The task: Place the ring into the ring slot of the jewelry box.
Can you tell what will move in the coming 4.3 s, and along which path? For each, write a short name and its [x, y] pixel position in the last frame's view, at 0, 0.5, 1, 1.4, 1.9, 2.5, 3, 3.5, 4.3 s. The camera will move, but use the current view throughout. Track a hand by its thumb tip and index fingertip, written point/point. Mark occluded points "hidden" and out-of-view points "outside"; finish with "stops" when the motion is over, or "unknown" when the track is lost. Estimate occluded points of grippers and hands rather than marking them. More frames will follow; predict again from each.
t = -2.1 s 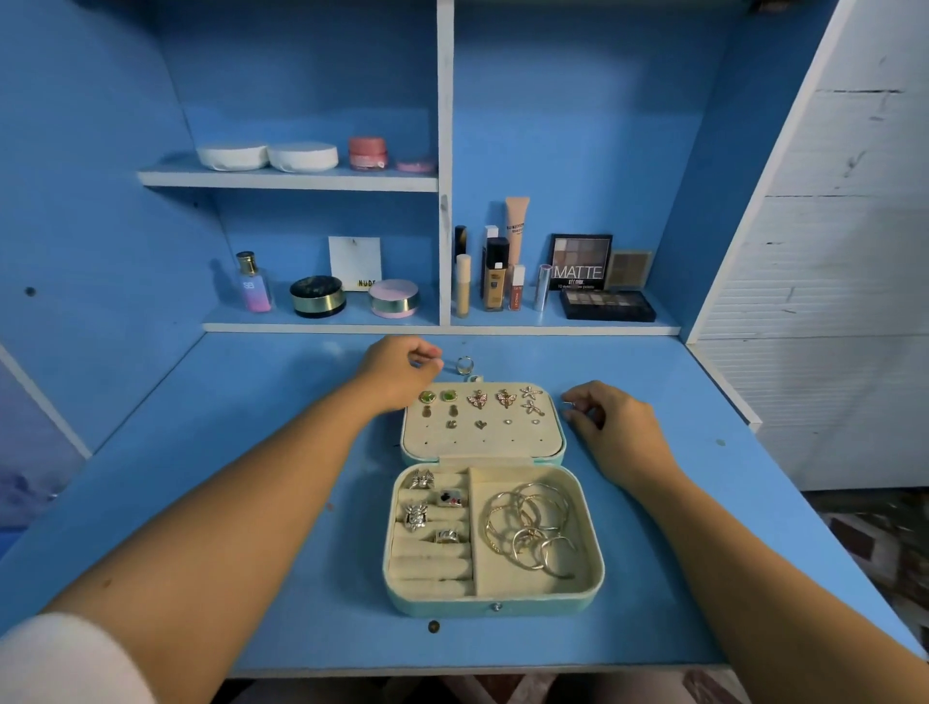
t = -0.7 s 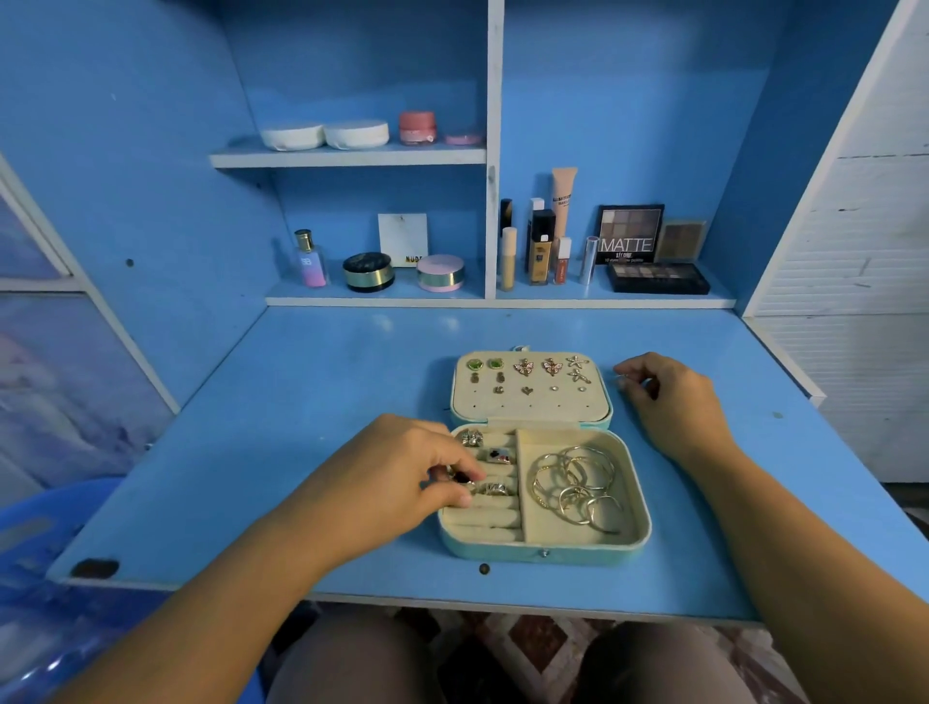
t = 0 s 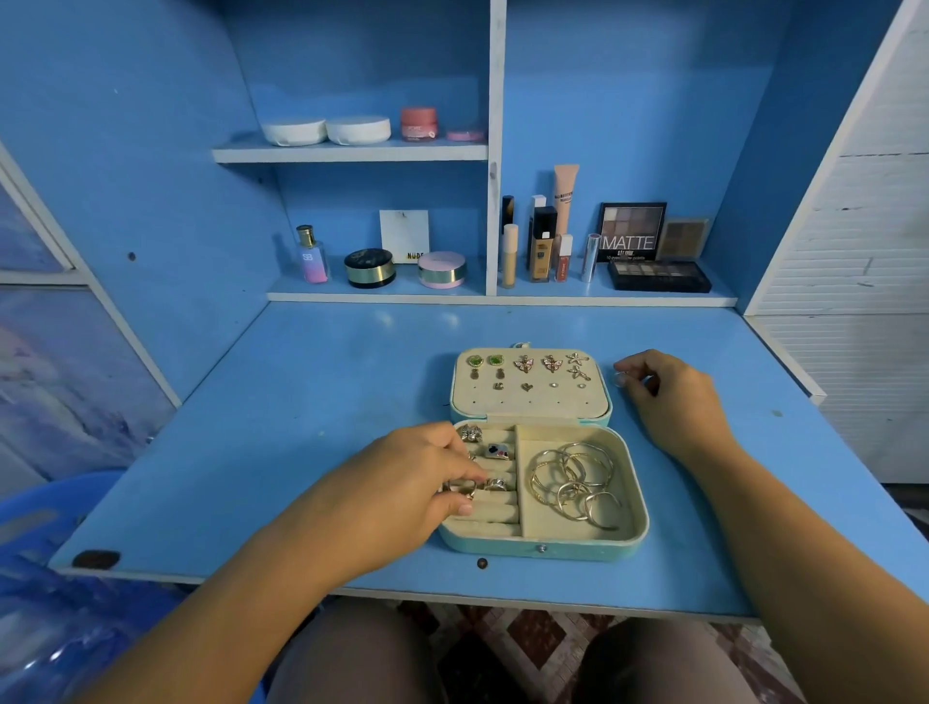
thin silver ring: [620, 377] [620, 377] [620, 377] [620, 377] [620, 377] [578, 390] [496, 517] [497, 523] [504, 521]
left hand: [482, 485]/[502, 452] [470, 483]/[493, 467] [474, 486]/[485, 483] [460, 487]/[474, 489] [474, 493]/[485, 487] [429, 436]/[420, 394] [431, 439]/[422, 399] [430, 437]/[421, 399] [455, 377]/[454, 391]
right hand: [621, 375]/[617, 369] [621, 374]/[617, 368] [622, 374]/[619, 369] [621, 373]/[618, 368] [623, 374]/[618, 369] [580, 394]/[574, 389] [495, 522]/[486, 511] [493, 520]/[477, 519] [583, 392]/[593, 360]

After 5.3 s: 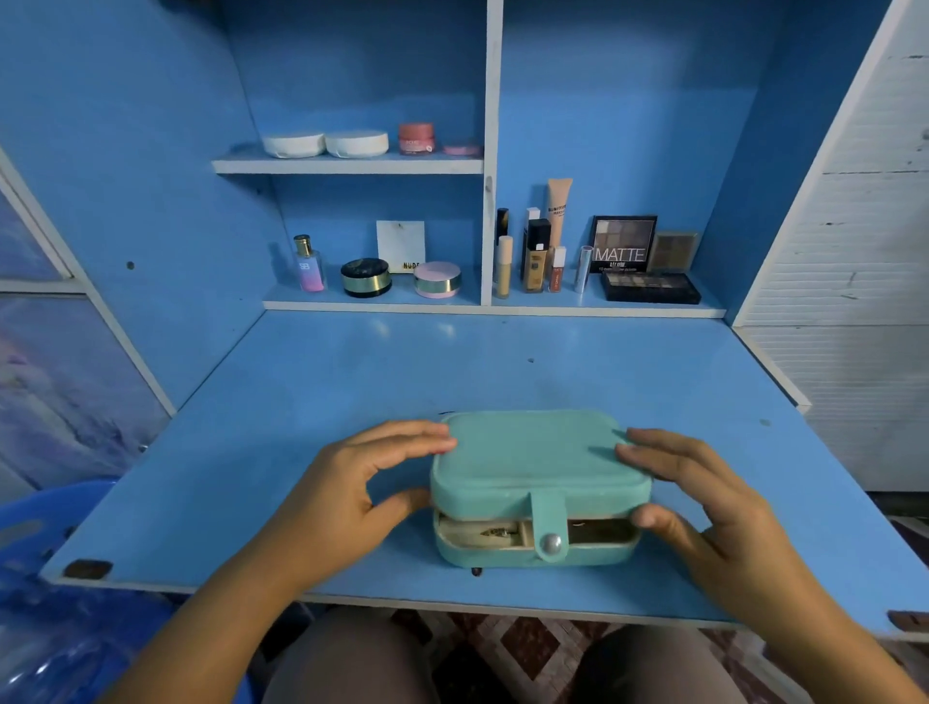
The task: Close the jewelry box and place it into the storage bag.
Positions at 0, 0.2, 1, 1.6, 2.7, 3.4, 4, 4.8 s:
mint green jewelry box: [539, 483] [539, 489] [515, 435] [523, 433] hidden [521, 407] [521, 407] [514, 423]
beige zippered tote bag: hidden hidden hidden hidden outside outside [330, 260] [350, 292]
left hand: [435, 491]/[456, 439] [444, 536]/[472, 461] [457, 481]/[468, 431] [467, 485]/[477, 413] outside outside [305, 386]/[247, 310] [462, 490]/[463, 365]
right hand: [639, 499]/[618, 442] [631, 525]/[614, 463] [512, 513]/[528, 404] [514, 502]/[537, 405] outside outside [440, 340]/[455, 244] [529, 470]/[499, 367]

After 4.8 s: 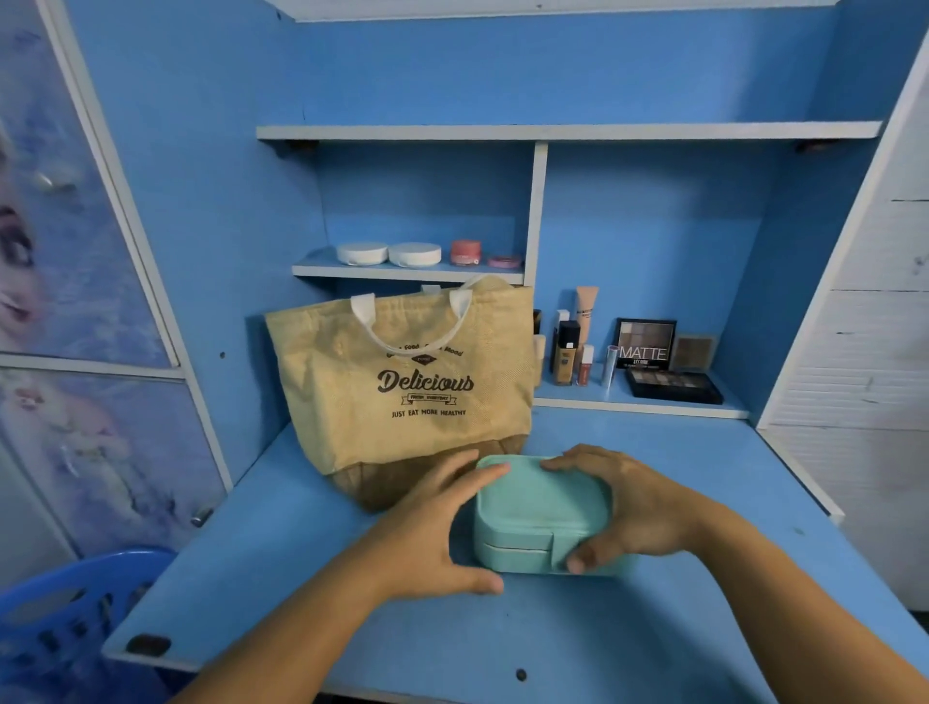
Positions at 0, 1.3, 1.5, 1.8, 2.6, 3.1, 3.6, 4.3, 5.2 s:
mint green jewelry box: [549, 515] [574, 487] [571, 418] [483, 389] [466, 512] [466, 474] [456, 500] stops
beige zippered tote bag: [411, 389] [419, 404] [408, 423] [416, 442] [518, 498] [512, 490] [490, 481] [439, 447] [426, 452]
left hand: [505, 585]/[508, 460] [335, 347]/[329, 361] [349, 398]/[343, 340] [358, 478]/[367, 345] [422, 566]/[417, 358] [419, 554]/[440, 399] [373, 516]/[406, 380] [529, 511]/[548, 470] [539, 456]/[533, 476]
right hand: [571, 569]/[540, 462] [611, 547]/[607, 452] [631, 499]/[625, 376] [542, 443]/[542, 328] [503, 519]/[486, 438] [499, 502]/[490, 446] [599, 501]/[594, 449] [559, 515]/[556, 422] [555, 493]/[551, 469]

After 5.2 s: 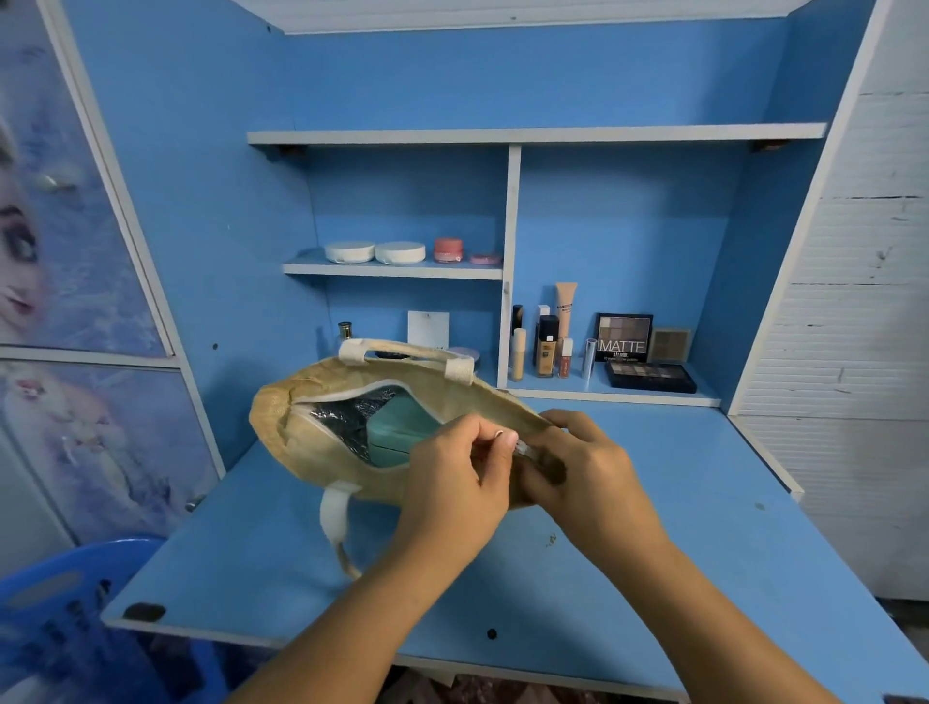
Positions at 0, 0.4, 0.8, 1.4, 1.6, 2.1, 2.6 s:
beige zippered tote bag: [406, 433] [426, 433] [445, 426] [464, 415] [488, 411] [512, 403] [571, 365]
left hand: [507, 430]/[501, 449] [372, 400]/[367, 417] [295, 389]/[281, 393] [341, 389]/[318, 379] [376, 373]/[345, 307] [433, 373]/[394, 332] [530, 396]/[498, 296]
right hand: [524, 467]/[520, 445] [545, 457]/[547, 454] [574, 432]/[573, 429] [581, 418]/[596, 372] [606, 378]/[639, 325] [624, 367]/[653, 319] [634, 392]/[681, 289]

